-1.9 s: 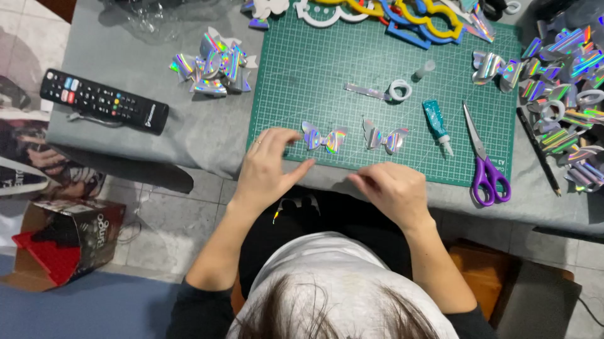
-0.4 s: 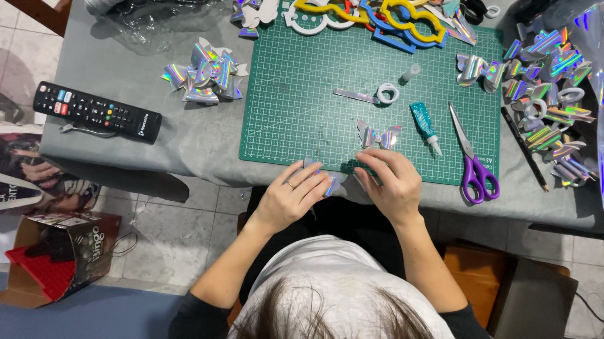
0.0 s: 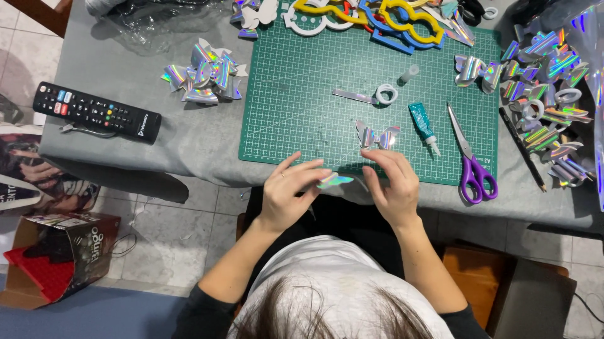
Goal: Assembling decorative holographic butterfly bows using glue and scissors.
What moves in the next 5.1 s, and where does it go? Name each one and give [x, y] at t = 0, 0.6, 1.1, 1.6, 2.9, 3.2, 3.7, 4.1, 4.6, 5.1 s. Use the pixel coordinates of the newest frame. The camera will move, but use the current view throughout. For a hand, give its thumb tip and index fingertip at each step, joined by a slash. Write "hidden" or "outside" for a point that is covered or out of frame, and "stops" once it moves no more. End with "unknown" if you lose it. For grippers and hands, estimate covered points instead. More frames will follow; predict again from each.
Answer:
holographic butterfly bow with white back: [328, 181] [331, 171] [337, 172] [326, 162] [328, 141] [329, 142] [324, 141] stops
teal glue tube: [423, 127] [423, 127] [423, 127] [423, 127] [431, 116] [428, 116] [401, 153] [369, 174] [370, 176] [359, 155]
left hand: [319, 182]/[324, 173] [329, 177]/[326, 170] [330, 176]/[328, 166] [322, 162]/[320, 152] [322, 151]/[320, 135] [323, 154]/[322, 139] [355, 176]/[348, 146] [357, 185]/[356, 164] [348, 179]/[352, 161] [348, 164]/[355, 141]
right hand: [364, 166]/[366, 152] [337, 179]/[340, 168] [340, 177]/[345, 160] [349, 190]/[359, 160] [428, 128]/[434, 118] [437, 124]/[440, 120] [396, 157]/[396, 151] [369, 175]/[374, 173] [362, 176]/[366, 172] [364, 161]/[368, 156]

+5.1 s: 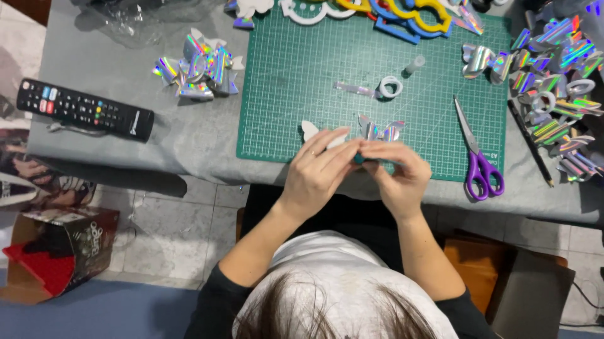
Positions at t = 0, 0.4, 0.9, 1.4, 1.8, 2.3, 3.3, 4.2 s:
holographic butterfly bow with white back: [321, 137] [325, 132] [328, 132] [331, 134] stops
teal glue tube: [363, 158] [399, 119] [386, 117] [367, 118] stops
left hand: [350, 164]/[357, 141] [325, 168]/[320, 138] [346, 183]/[339, 142] [352, 184]/[343, 144] stops
right hand: [367, 160]/[370, 155] [401, 122]/[389, 117] [383, 121]/[377, 118] [359, 125]/[362, 125] stops

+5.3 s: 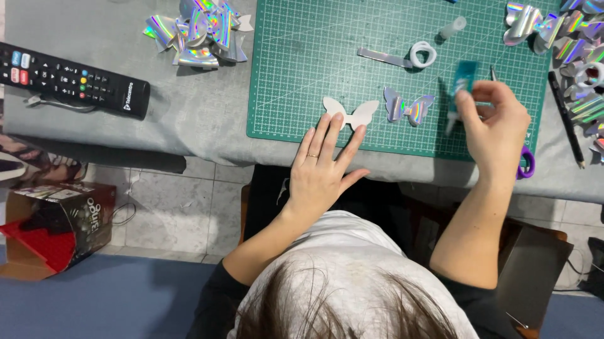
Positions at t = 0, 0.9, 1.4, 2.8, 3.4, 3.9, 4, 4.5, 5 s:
holographic butterfly bow with white back: [349, 117] [366, 124] [366, 124] [347, 118] [340, 111] [340, 110] [340, 111] [341, 110] [342, 115]
teal glue tube: [461, 91] [464, 100] [466, 105] stops
white hair tie: [423, 54] [414, 85] [381, 98] [357, 114] [353, 116] [353, 116] [352, 117] [350, 113] [351, 121]
left hand: [368, 171]/[363, 129] [386, 128]/[380, 97] [367, 102]/[365, 90] [350, 114]/[351, 90] [343, 117]/[341, 96] [341, 118]/[339, 97] [342, 117]/[338, 99] [343, 126]/[350, 117] [339, 142]/[350, 121]
right hand: [465, 92]/[473, 89] [422, 75]/[431, 79] [380, 101]/[394, 96] [364, 116]/[382, 109] [359, 117]/[369, 109] [359, 118]/[367, 110] [358, 118]/[365, 110] [355, 119]/[367, 107] [354, 122]/[366, 107]

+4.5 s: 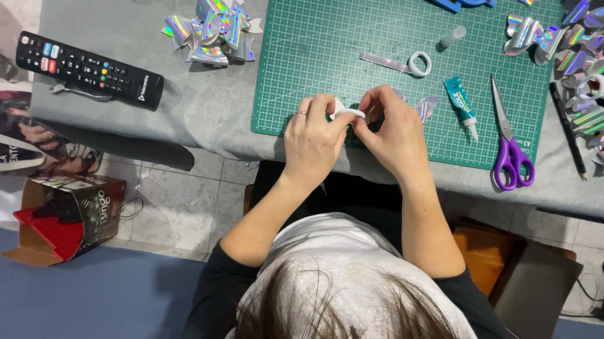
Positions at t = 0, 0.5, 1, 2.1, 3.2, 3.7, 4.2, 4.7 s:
holographic butterfly bow with white back: [342, 109] [343, 114] [350, 118] [356, 118] [354, 123] stops
white hair tie: [350, 113] [351, 120] [354, 122] [355, 124] [352, 129] stops
left hand: [344, 125]/[350, 116] [339, 140]/[350, 120] [340, 143]/[342, 128] [341, 141]/[344, 126] [339, 157]/[343, 130] [338, 161]/[342, 132] [337, 159]/[343, 132] [338, 160]/[340, 136]
right hand: [355, 119]/[366, 108] [354, 121]/[366, 107] [358, 126]/[364, 105] [366, 144]/[359, 129] [359, 153]/[360, 136] stops

